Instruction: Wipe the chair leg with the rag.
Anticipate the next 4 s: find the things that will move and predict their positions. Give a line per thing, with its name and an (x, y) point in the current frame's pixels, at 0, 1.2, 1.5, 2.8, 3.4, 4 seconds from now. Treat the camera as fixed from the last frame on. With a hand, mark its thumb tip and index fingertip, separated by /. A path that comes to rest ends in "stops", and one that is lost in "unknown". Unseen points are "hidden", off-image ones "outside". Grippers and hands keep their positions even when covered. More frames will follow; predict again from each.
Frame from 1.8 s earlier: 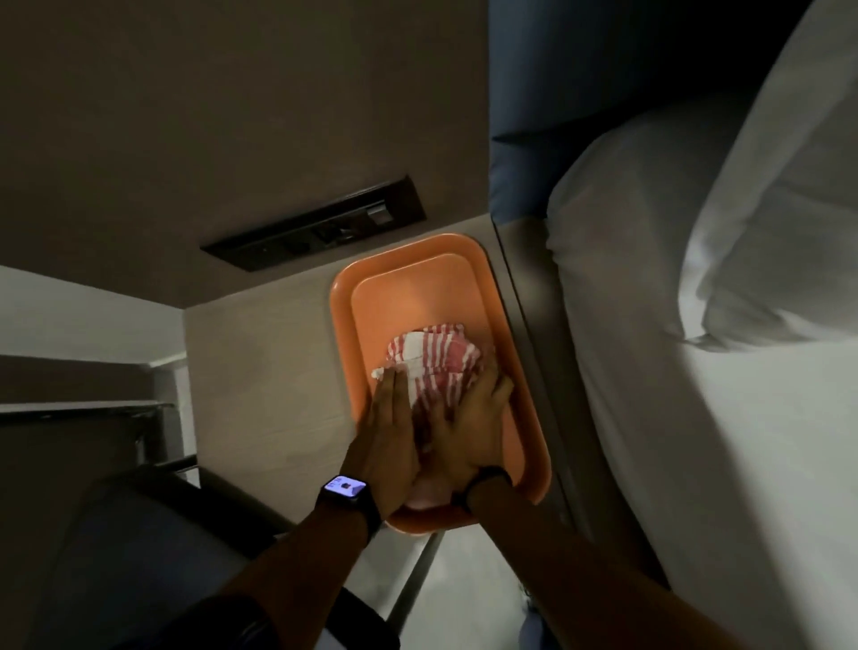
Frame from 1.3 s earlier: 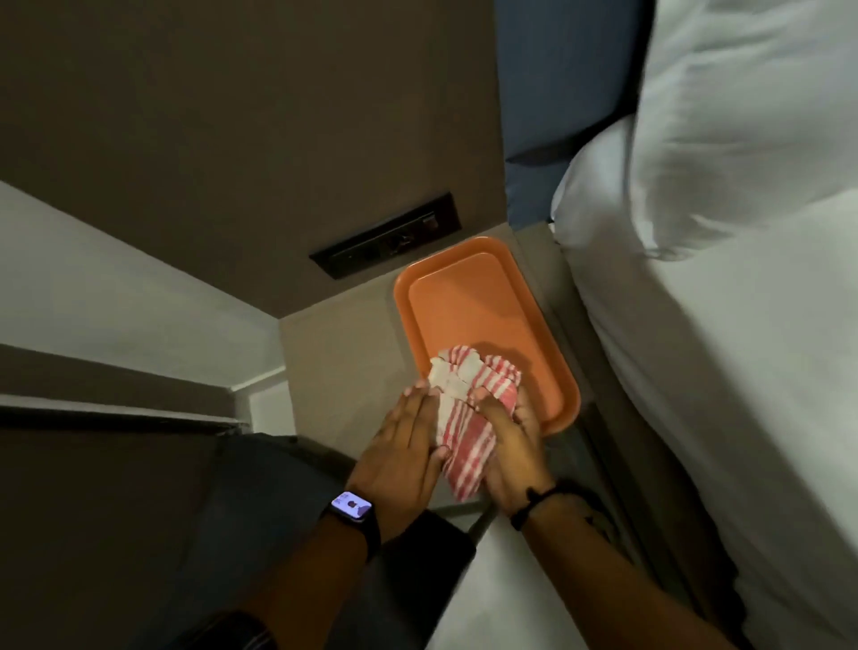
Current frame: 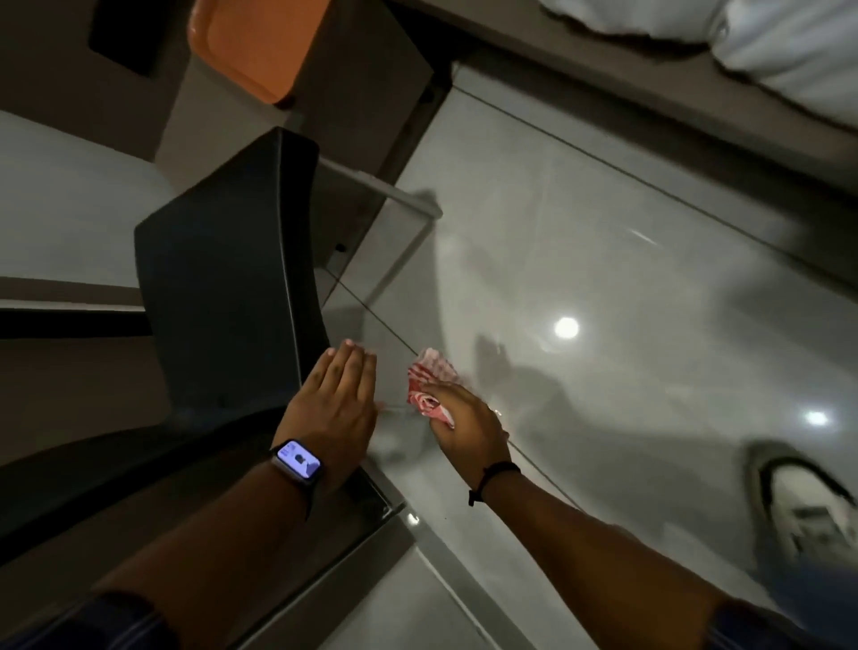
red and white checkered rag: (430, 385) (405, 400) (441, 416) (429, 394) (404, 400) (445, 407)
left hand: (373, 402)/(361, 355) (365, 430)/(358, 380) (370, 434)/(358, 384) (370, 427)/(355, 390) (375, 425)/(358, 382) (371, 416)/(366, 374)
right hand: (430, 409)/(417, 383) (391, 411)/(380, 386) (415, 409)/(403, 390) (422, 398)/(413, 380) (385, 412)/(381, 382) (431, 412)/(433, 392)

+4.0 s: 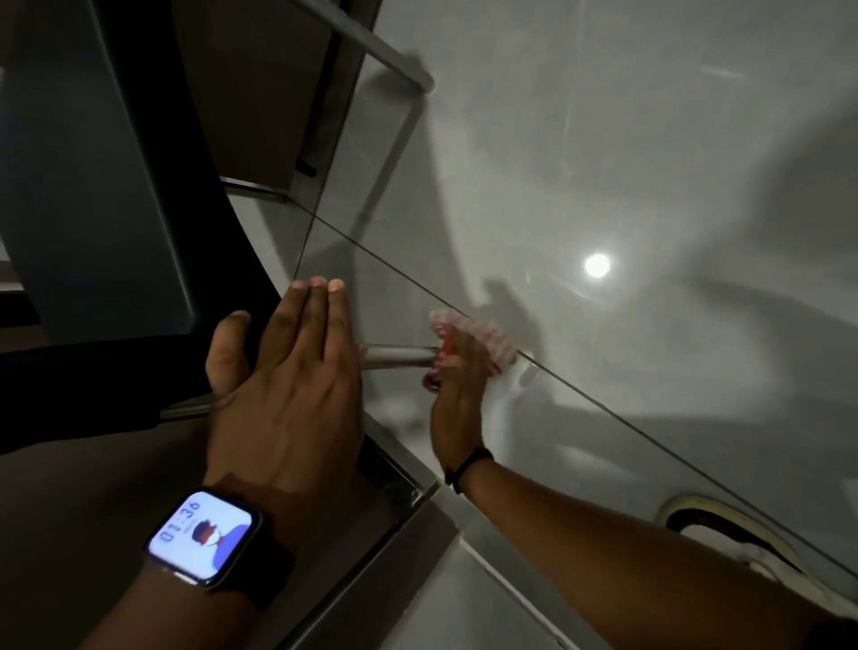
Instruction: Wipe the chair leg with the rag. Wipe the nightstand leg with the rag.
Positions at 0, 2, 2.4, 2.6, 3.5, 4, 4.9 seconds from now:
red and white checkered rag: (472, 342) (419, 361) (466, 355) (433, 351) (265, 169) outside outside
left hand: (338, 356)/(319, 285) (308, 375)/(312, 267) unknown
right hand: (451, 351)/(450, 326) (377, 307)/(353, 317) (460, 338)/(446, 360) (416, 321)/(390, 336) (300, 79)/(264, 166) outside outside

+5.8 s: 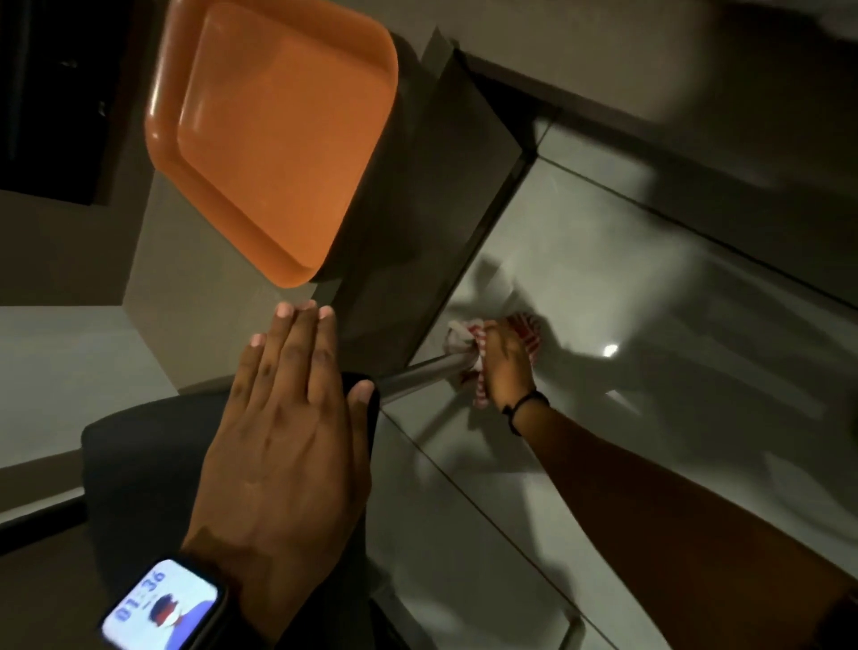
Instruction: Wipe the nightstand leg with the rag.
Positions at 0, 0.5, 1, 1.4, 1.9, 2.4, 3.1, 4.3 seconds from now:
red and white checkered rag: (491, 350) (452, 328) (515, 339) (452, 331) (511, 336) (420, 306) (419, 344) (497, 347)
right hand: (488, 321)/(461, 333) (435, 336)/(414, 332) (506, 315)/(490, 316) (395, 355)/(358, 319) (507, 331)/(485, 325) (409, 322)/(373, 299) (381, 356)/(354, 304) (477, 326)/(450, 330)

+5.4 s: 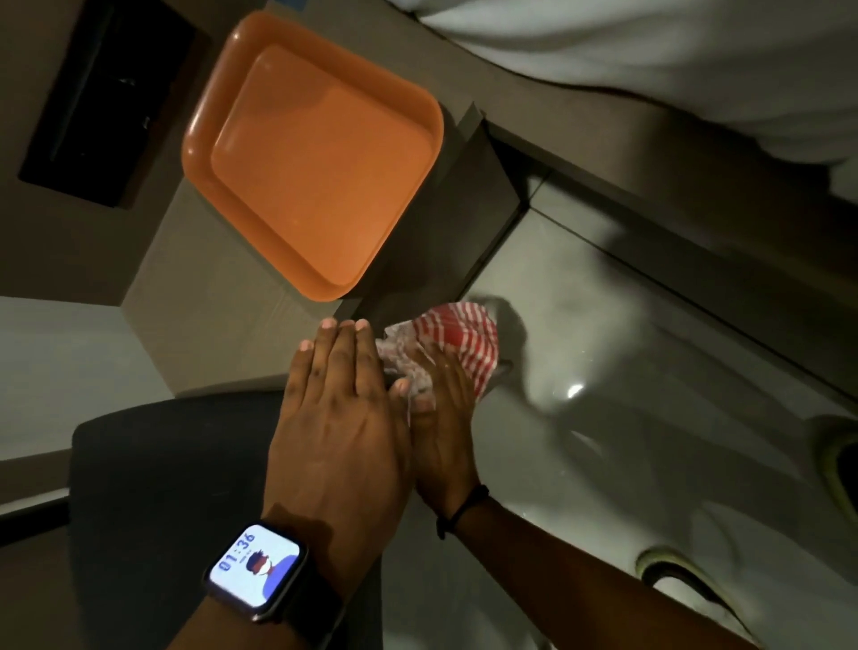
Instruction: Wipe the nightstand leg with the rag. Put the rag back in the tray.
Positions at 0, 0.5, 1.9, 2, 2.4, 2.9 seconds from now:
red and white checkered rag: (442, 346) (487, 353) (289, 183) hidden outside (293, 152)
left hand: (399, 372)/(359, 323) (396, 375)/(356, 319) (192, 290)/(228, 209) outside outside (159, 200)/(119, 197)
right hand: (411, 374)/(400, 332) (466, 365)/(455, 357) outside/(205, 113) unknown

